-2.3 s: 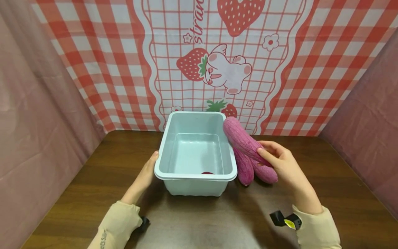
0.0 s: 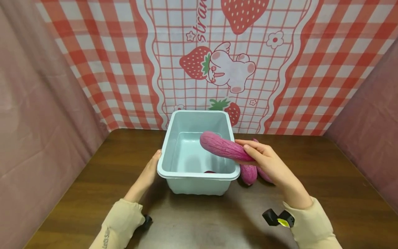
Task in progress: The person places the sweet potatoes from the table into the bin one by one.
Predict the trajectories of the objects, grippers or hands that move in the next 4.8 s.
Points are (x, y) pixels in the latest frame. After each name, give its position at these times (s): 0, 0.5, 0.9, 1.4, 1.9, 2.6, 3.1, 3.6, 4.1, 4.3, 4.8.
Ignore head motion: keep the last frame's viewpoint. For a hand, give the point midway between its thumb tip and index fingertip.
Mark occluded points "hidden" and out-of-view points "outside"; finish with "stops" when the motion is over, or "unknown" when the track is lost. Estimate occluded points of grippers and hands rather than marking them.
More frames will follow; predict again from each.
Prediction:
curved purple sweet potato: (226, 148) (217, 149) (210, 150) (206, 150) (205, 153) (202, 157) (196, 160) (196, 159) (195, 161) (193, 163) (188, 164)
right hand: (242, 144) (232, 144) (224, 145) (216, 144) (212, 146) (205, 149) (201, 153) (204, 156) (206, 159) (207, 159) (204, 151)

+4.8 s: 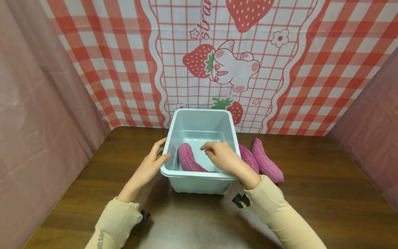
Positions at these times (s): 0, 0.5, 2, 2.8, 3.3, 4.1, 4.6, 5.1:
right hand: (207, 150) (208, 146) (231, 141) (244, 141) (246, 143) (253, 144) (258, 145) (263, 147)

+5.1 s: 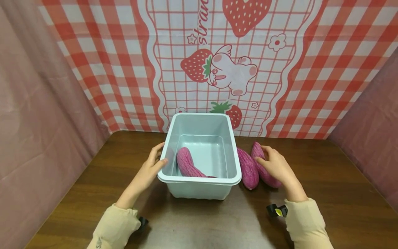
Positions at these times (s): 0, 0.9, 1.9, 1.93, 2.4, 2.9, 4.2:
plump purple sweet potato: (264, 167) (264, 166) (264, 165) (264, 165) (265, 165) (266, 164) (271, 159)
right hand: (262, 151) (262, 157) (263, 160) (263, 160) (264, 160) (264, 159) (270, 154)

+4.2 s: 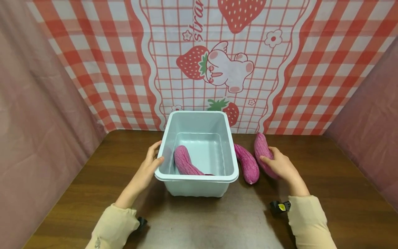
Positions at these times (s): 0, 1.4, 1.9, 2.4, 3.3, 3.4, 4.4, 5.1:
plump purple sweet potato: (266, 157) (262, 153) (261, 152) (258, 152) (256, 151) (256, 151) (254, 150) (252, 150)
right hand: (267, 151) (264, 147) (263, 146) (261, 147) (259, 146) (259, 146) (258, 145) (255, 145)

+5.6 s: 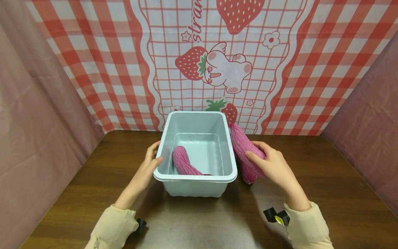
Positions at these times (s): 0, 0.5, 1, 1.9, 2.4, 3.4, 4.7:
plump purple sweet potato: (248, 150) (247, 149) (245, 147) (234, 142) (226, 138) (213, 136) (208, 138)
right hand: (251, 147) (251, 146) (249, 145) (239, 138) (231, 134) (219, 132) (213, 133)

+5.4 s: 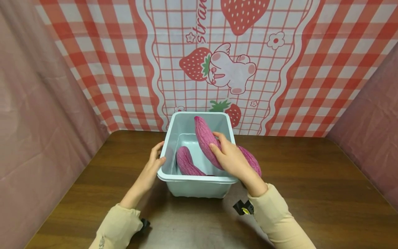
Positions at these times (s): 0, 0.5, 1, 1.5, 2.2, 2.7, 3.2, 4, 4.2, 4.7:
plump purple sweet potato: (209, 142) (207, 148) (207, 153) (206, 160) (210, 165) stops
right hand: (214, 137) (213, 140) (209, 146) (209, 151) (211, 152) (211, 149) (213, 146) (218, 144) (219, 145) (225, 147)

